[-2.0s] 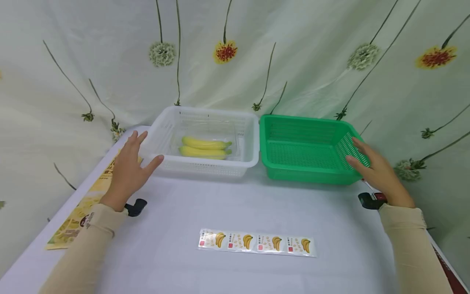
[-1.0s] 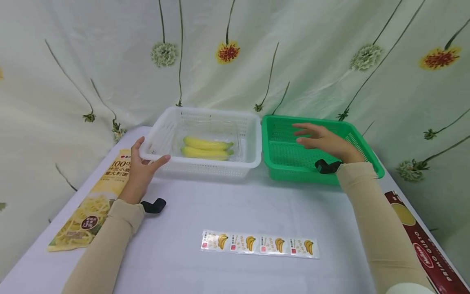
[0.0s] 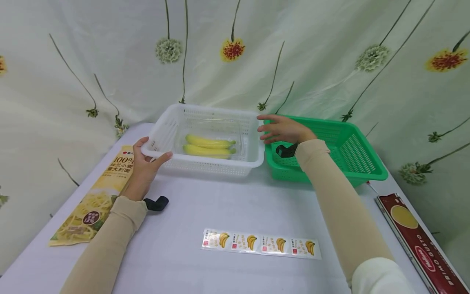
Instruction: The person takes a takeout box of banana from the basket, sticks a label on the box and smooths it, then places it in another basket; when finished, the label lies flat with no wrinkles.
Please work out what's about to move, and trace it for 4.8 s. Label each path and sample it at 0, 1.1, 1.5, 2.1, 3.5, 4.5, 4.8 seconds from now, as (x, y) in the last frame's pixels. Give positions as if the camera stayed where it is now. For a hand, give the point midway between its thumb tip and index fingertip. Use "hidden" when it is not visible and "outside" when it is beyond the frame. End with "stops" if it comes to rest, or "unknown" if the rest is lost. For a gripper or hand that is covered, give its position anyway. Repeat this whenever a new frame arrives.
clear plastic box of bananas: (212, 138) (212, 138) (211, 138) (214, 138) (227, 135) (260, 166) (267, 182)
right hand: (250, 124) (225, 131) (222, 130) (223, 129) (254, 128) (295, 160) (304, 177)

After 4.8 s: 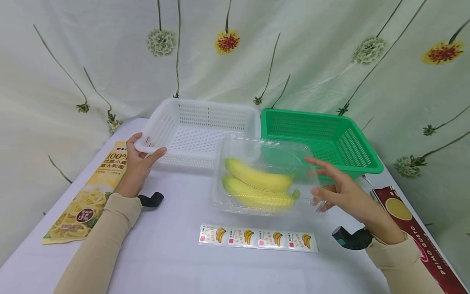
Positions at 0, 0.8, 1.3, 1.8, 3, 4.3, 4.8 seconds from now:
clear plastic box of bananas: (263, 177) (267, 204) (266, 196) stops
left hand: (145, 140) (146, 140) (146, 140) (145, 137) (200, 222) (199, 241) (199, 244)
right hand: (299, 172) (297, 198) (291, 191) (290, 191) (234, 253) (207, 250) (208, 249)

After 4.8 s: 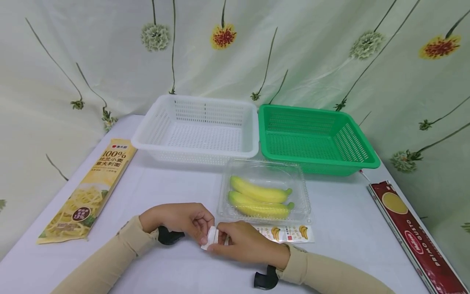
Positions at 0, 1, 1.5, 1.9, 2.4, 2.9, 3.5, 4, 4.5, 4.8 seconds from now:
banana label sticker: (213, 236) (241, 234) (241, 235) (238, 227) (245, 205) (258, 188) (270, 181) (270, 184) stops
left hand: (197, 241) (189, 239) (200, 202) (212, 171) (224, 171) (225, 174) stops
right hand: (206, 247) (238, 239) (243, 236) (240, 220) (241, 199) (254, 189) (266, 180) stops

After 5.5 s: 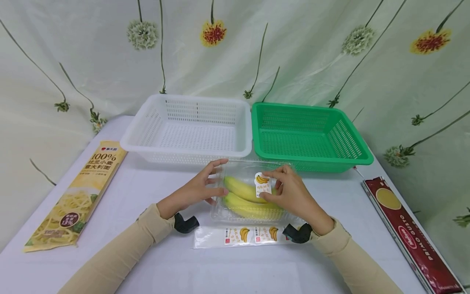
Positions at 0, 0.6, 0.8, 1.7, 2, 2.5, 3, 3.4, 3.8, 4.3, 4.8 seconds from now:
clear plastic box of bananas: (257, 191) (258, 192) (257, 192) (259, 193) (258, 194) (258, 194) (257, 195) (259, 198) (264, 198) (271, 182) (283, 146)
banana label sticker: (263, 185) (263, 185) (263, 185) (263, 185) (263, 185) (263, 185) (263, 187) (265, 191) (268, 190) (275, 172) (286, 135)
left hand: (218, 175) (218, 174) (220, 175) (220, 175) (220, 176) (219, 177) (219, 181) (219, 183) (218, 181) (221, 161) (229, 127)
right hand: (253, 185) (284, 168) (300, 161) (371, 140) (370, 147) (350, 150) stops

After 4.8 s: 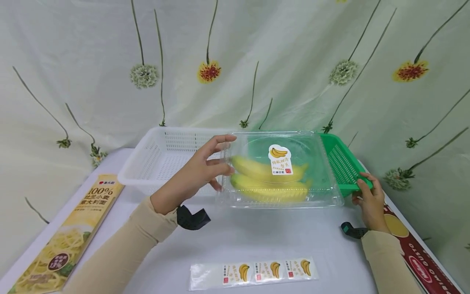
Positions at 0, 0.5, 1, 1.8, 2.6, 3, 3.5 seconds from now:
clear plastic box of bananas: (278, 170) (290, 146) (299, 146) (303, 162) stops
banana label sticker: (281, 159) (291, 136) (303, 136) (306, 156) stops
left hand: (225, 153) (239, 133) (255, 132) (267, 146) (269, 147) (270, 153) (273, 153)

